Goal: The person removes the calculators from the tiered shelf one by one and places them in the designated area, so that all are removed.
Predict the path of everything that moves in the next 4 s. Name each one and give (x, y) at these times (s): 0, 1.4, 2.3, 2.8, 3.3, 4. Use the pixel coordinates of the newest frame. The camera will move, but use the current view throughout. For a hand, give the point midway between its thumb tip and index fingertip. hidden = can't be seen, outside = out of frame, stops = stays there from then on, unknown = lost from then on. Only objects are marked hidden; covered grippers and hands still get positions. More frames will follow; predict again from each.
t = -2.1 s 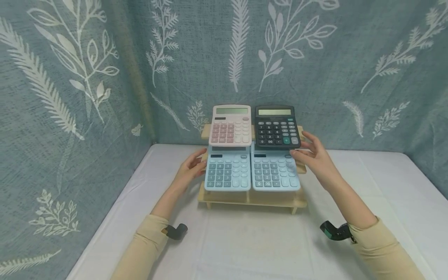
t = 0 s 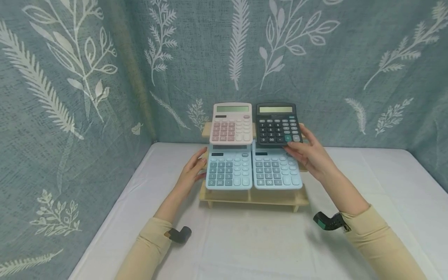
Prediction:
black calculator: (279, 124) (281, 126) (290, 134) (294, 138) (303, 142) (322, 145)
right hand: (283, 134) (286, 135) (297, 142) (304, 147) (312, 152) (331, 157)

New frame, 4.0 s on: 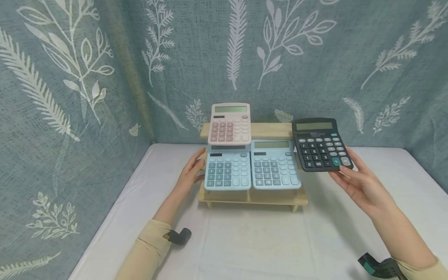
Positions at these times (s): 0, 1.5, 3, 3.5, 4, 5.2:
black calculator: (320, 145) (343, 149) (335, 151) (335, 152) (335, 153) (336, 156)
right hand: (330, 156) (349, 160) (339, 159) (340, 159) (340, 161) (345, 165)

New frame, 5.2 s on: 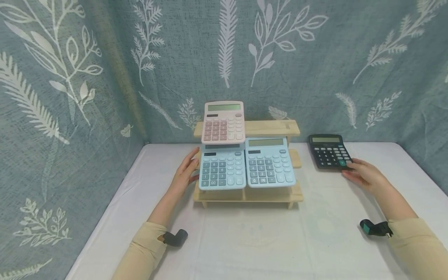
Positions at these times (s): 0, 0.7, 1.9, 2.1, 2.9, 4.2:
right hand: (339, 161) (338, 165) (341, 164) (342, 165) (332, 158) (270, 146)

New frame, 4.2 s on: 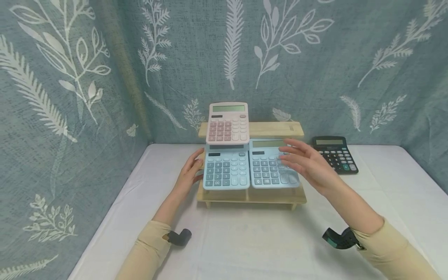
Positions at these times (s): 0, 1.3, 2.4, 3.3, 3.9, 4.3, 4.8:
pink calculator: (228, 124) (228, 124) (228, 123) (229, 125) (236, 128) (241, 131) (250, 135)
right hand: (274, 147) (241, 138) (235, 133) (236, 134) (244, 137) (251, 139) (262, 144)

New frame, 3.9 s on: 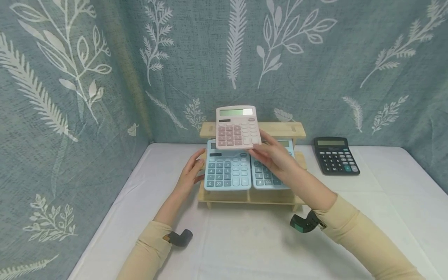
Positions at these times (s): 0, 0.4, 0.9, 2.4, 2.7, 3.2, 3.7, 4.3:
pink calculator: (238, 128) (243, 130) (252, 135) (288, 147) (297, 150) (314, 153) (332, 153) (350, 154)
right hand: (246, 137) (253, 139) (264, 144) (299, 159) (309, 162) (325, 167) (342, 169) (358, 170)

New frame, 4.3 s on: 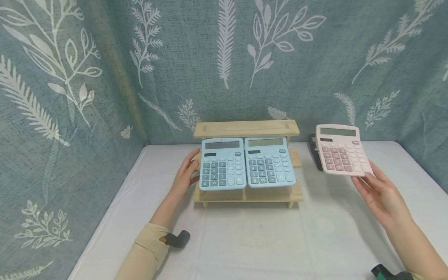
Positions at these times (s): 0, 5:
pink calculator: (342, 150) (371, 151)

